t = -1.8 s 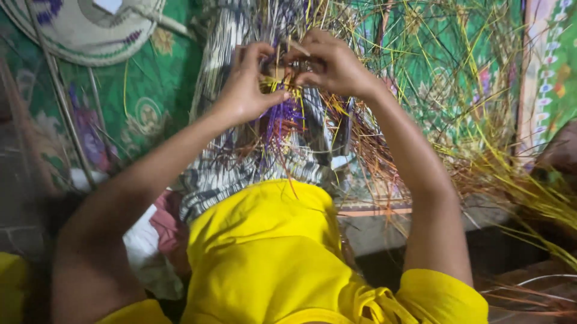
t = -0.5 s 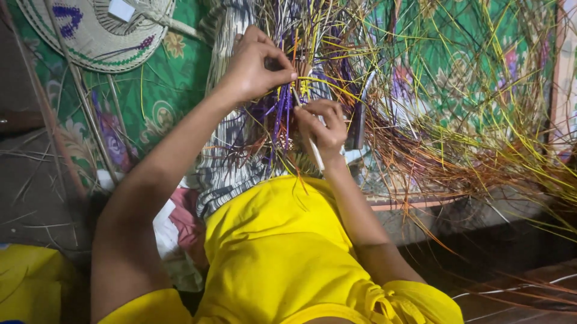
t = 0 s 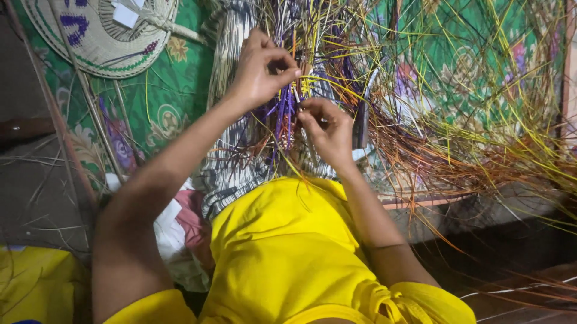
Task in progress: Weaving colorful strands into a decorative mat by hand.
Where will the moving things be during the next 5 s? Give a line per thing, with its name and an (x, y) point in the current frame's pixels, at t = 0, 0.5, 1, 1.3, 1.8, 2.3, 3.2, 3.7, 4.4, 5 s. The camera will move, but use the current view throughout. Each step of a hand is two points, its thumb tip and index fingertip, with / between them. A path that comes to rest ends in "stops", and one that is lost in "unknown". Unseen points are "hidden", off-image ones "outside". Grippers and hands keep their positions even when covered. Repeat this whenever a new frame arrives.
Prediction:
pale wooden weaving stick: (298, 101) (303, 107) (307, 114) (305, 106) (301, 103) hidden hidden hidden hidden hidden
left hand: (297, 71)/(286, 75) (296, 79)/(286, 79) (300, 82)/(304, 80) (299, 80)/(303, 75) (294, 69)/(295, 72) (296, 66)/(297, 67) (294, 72)/(293, 76) (287, 74)/(291, 74) (287, 68)/(284, 68) (290, 72)/(289, 70)
right hand: (301, 117)/(302, 104) (306, 122)/(308, 121) (308, 122)/(308, 120) (308, 120)/(308, 116) (305, 117)/(302, 115) (311, 111)/(312, 111) (306, 110)/(306, 110) (302, 113)/(302, 106) stops

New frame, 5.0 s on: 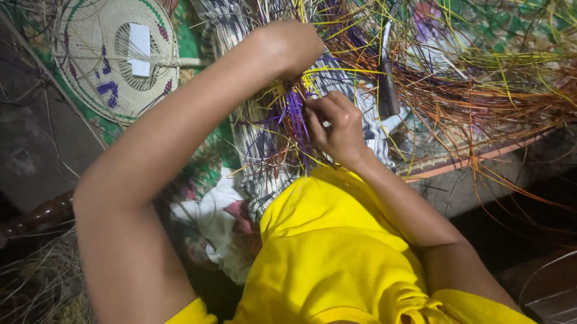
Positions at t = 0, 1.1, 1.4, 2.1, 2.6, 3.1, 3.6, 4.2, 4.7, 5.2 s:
pale wooden weaving stick: hidden hidden hidden hidden hidden hidden (345, 96) (331, 92) (308, 119) (311, 101)
left hand: (290, 70)/(289, 68) (283, 65)/(301, 65) (288, 70)/(294, 69) (286, 74)/(291, 72) (291, 73)/(301, 69) (289, 77)/(298, 71) (292, 78)/(302, 73) (287, 88)/(281, 88) (288, 86)/(284, 79) (291, 85)/(293, 83)
right hand: (313, 110)/(308, 104) (336, 79)/(326, 75) (330, 77)/(320, 77) (315, 75)/(309, 80) (323, 71)/(314, 72) (321, 69)/(312, 74) (312, 95)/(319, 97) (305, 84)/(307, 85) (306, 108)/(305, 103) (314, 102)/(311, 93)

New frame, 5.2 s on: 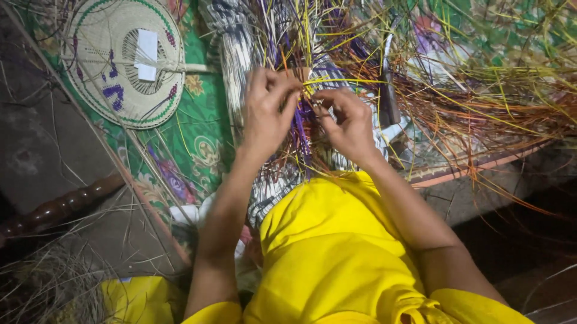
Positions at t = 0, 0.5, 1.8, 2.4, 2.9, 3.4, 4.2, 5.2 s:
pale wooden weaving stick: (316, 106) hidden hidden hidden hidden (330, 124) hidden hidden
left hand: (295, 90)/(297, 88) (301, 110)/(303, 110) (262, 102)/(261, 100) (272, 80)/(273, 77) (294, 81)/(284, 80) (294, 87)/(288, 76) (296, 85)/(293, 80) (295, 109)/(299, 102)
right hand: (318, 107)/(315, 98) (319, 96)/(318, 90) (315, 89)/(317, 87) (324, 79)/(322, 75) (314, 97)/(312, 89) (323, 109)/(300, 105) (317, 85)/(311, 77) (304, 85)/(305, 82)

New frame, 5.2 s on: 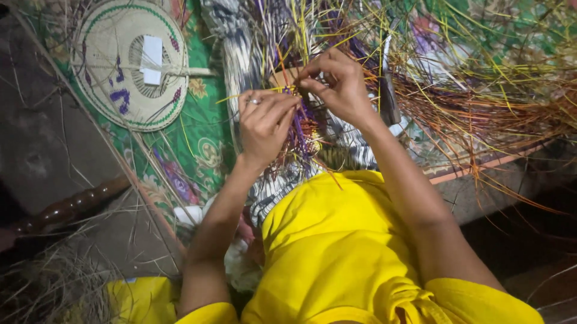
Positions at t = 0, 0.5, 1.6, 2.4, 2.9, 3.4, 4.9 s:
left hand: (293, 106)/(298, 99) (297, 103)/(299, 100) (295, 126)/(298, 111) (298, 79)/(300, 74) (307, 80)/(314, 74) (309, 66)/(308, 67) (297, 80)/(297, 71)
right hand: (302, 82)/(303, 78) (303, 75)/(299, 77) (316, 82)/(296, 80) (310, 94)/(307, 88) (320, 98)/(319, 99) (368, 49)/(377, 60) (320, 111)/(313, 94)

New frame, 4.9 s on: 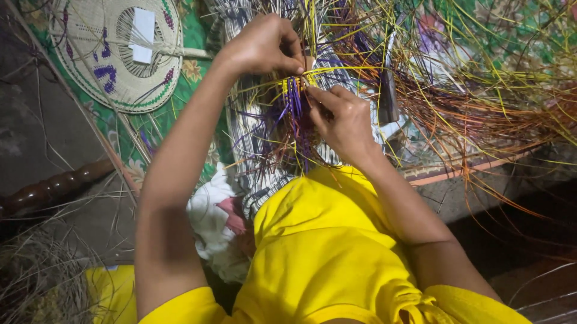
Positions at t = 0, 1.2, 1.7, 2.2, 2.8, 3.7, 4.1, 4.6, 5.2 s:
pale wooden weaving stick: (307, 86) (306, 98) hidden hidden (306, 91) (308, 87) (306, 88) (308, 93) (311, 90)
right hand: (317, 105)/(311, 88) (320, 104)/(311, 87) (317, 106)/(307, 88) (318, 101)/(309, 87) (315, 102)/(312, 98) (323, 100)/(315, 99) (314, 98)/(311, 97) (319, 103)/(315, 105) (321, 101)/(316, 101)

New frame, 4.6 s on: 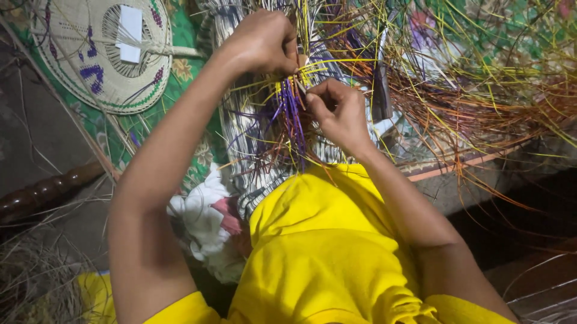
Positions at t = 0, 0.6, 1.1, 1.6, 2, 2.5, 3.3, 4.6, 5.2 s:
pale wooden weaving stick: (302, 90) (305, 87) (306, 87) (313, 81) (305, 90) (303, 91) (303, 89) hidden hidden
woven piece of purple, yellow and orange strands: (290, 99) (294, 99) (294, 97) (294, 97) (292, 100) (291, 100) (291, 98) (299, 97) (305, 93)
left hand: (289, 70)/(286, 62) (291, 65)/(289, 64) (295, 65)/(287, 65) (294, 63)/(283, 64) (292, 65)/(283, 65) (294, 67)/(285, 64) (291, 66)/(281, 65) (289, 68)/(290, 63) (312, 70)/(299, 64)
right hand: (313, 101)/(309, 102) (315, 99)/(310, 99) (311, 101)/(310, 97) (321, 99)/(319, 99) (312, 101)/(308, 101) (311, 101)/(309, 98) (311, 100)/(309, 97) (328, 101)/(319, 97) (326, 86)/(324, 91)

